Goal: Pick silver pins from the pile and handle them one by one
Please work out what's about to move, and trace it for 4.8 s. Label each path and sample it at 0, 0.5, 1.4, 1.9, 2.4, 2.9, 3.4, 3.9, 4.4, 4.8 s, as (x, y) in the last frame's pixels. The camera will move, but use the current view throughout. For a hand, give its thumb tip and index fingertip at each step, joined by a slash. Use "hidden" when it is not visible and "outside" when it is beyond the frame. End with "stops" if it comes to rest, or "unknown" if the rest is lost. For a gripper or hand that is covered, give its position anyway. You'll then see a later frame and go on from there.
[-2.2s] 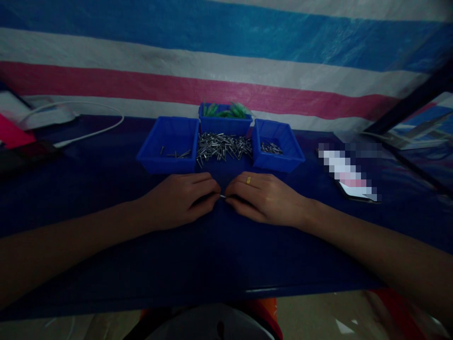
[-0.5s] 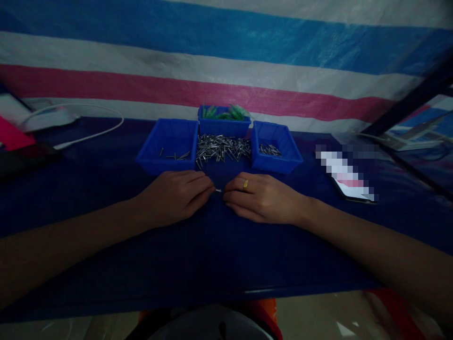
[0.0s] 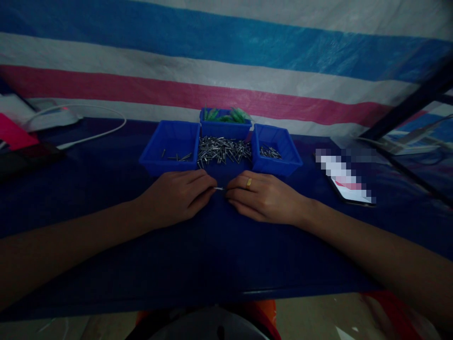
right hand: (232, 202)/(227, 199) (254, 161)/(261, 154) (234, 192)/(225, 179) (230, 194)/(224, 172) (228, 193)/(226, 169) (226, 194)/(221, 170) (231, 191)/(225, 173) (234, 193)/(227, 189) (234, 198)/(228, 196) (234, 195)/(226, 189)

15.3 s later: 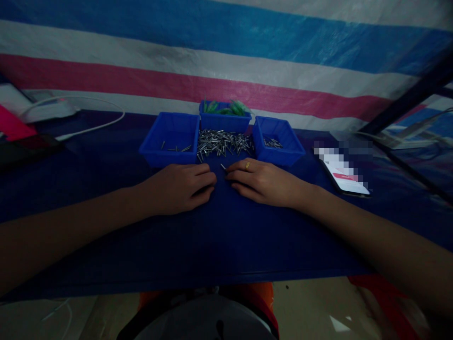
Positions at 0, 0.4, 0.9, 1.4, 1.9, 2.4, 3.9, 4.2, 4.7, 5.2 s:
silver pin: (223, 167) (223, 166) (223, 167) (223, 167) (224, 167) (228, 176) (222, 185) (223, 185) (221, 187) (223, 189)
right hand: (234, 186)/(226, 181) (234, 186)/(225, 181) (234, 186)/(225, 182) (233, 187)/(225, 183) (233, 186)/(224, 181) (233, 185)/(232, 184) (229, 191)/(231, 189) stops

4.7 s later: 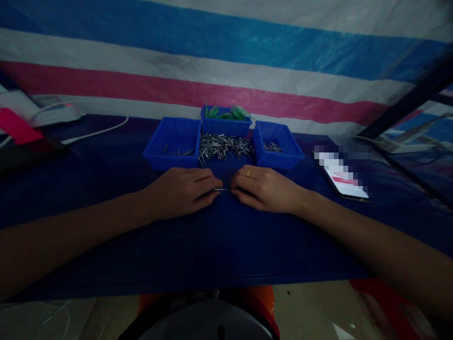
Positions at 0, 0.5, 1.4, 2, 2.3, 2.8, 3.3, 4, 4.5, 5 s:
silver pin: (222, 190) (224, 192) (219, 197) stops
left hand: (217, 192)/(219, 187) (218, 193)/(219, 189) (219, 198)/(220, 196) (217, 199)/(215, 199) (220, 197)/(217, 196) (220, 197)/(217, 196) (219, 197)/(217, 196) stops

